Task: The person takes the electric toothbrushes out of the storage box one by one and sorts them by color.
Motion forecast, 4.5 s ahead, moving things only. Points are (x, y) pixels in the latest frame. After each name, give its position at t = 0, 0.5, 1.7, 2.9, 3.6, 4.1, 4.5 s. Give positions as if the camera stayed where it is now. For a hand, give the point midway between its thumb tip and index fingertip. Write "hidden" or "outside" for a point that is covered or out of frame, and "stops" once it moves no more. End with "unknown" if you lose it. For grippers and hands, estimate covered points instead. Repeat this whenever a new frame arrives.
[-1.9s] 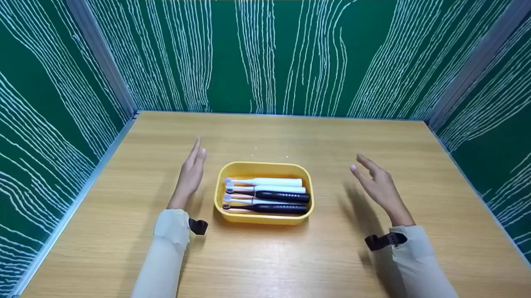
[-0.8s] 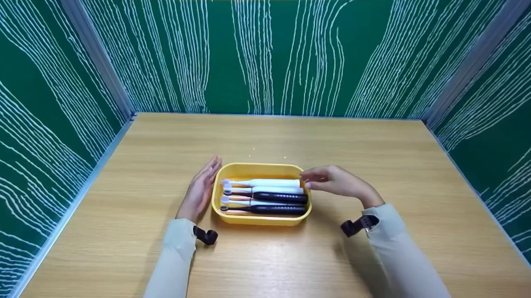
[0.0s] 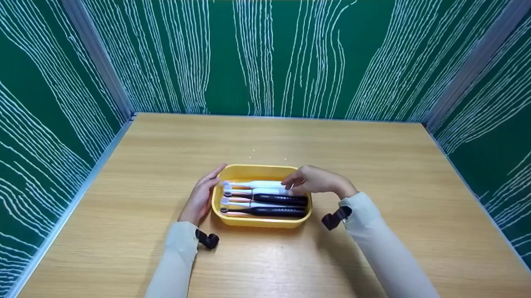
right hand: (296, 188) (290, 192) (287, 198) stops

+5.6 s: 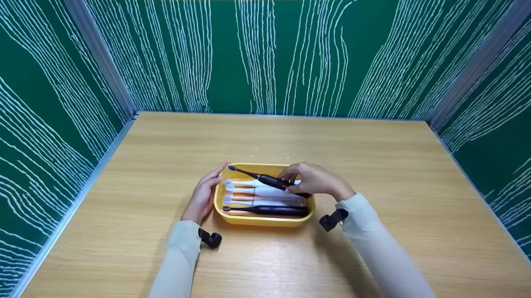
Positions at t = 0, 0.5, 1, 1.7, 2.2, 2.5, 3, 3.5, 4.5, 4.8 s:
black electric toothbrush: (271, 181) (273, 171) (280, 162) (300, 143) (312, 138) (320, 136) (324, 139) (325, 141) stops
right hand: (292, 184) (295, 176) (299, 168) (317, 151) (326, 147) (331, 145) (334, 147) (336, 149) (332, 153) (333, 153)

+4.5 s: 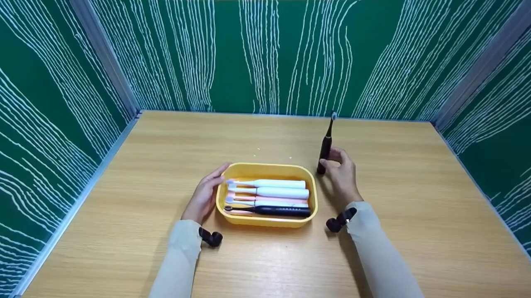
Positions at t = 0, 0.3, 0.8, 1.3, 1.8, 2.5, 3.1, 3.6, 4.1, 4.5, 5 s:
right hand: (335, 154) (336, 153) (335, 154) (333, 154) (333, 154) (334, 155) (339, 152) (343, 152) (341, 150) (333, 149) (320, 150)

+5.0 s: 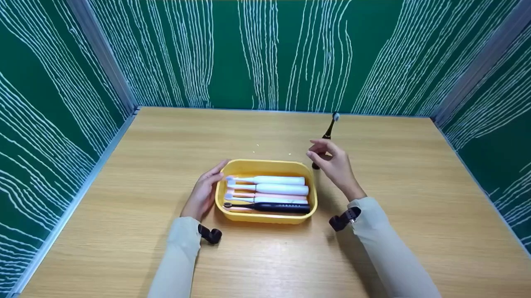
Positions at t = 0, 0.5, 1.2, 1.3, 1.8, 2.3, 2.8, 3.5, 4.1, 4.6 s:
right hand: (320, 146) (307, 148) (291, 152) (290, 154) (285, 164) (286, 171) (284, 174) (286, 179) stops

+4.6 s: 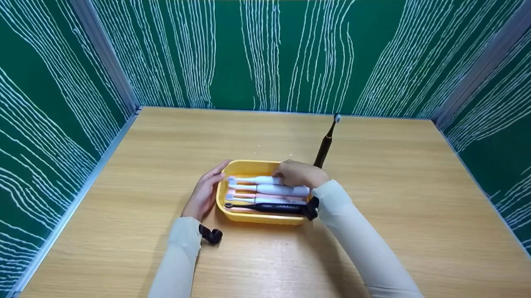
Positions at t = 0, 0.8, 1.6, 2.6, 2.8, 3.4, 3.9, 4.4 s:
white electric toothbrush: (268, 180) (269, 181) (271, 178) (274, 167) (276, 164) (286, 154) (304, 147) (330, 140)
right hand: (288, 180) (289, 181) (291, 178) (295, 169) (296, 168) (306, 162) (322, 156) (345, 150)

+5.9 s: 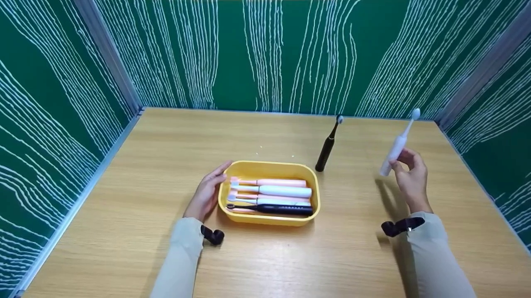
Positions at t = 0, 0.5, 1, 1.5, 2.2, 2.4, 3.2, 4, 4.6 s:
right hand: (406, 153) (405, 155) (407, 154) (405, 154) (404, 156) (404, 156) (409, 156) (408, 152) (387, 152)

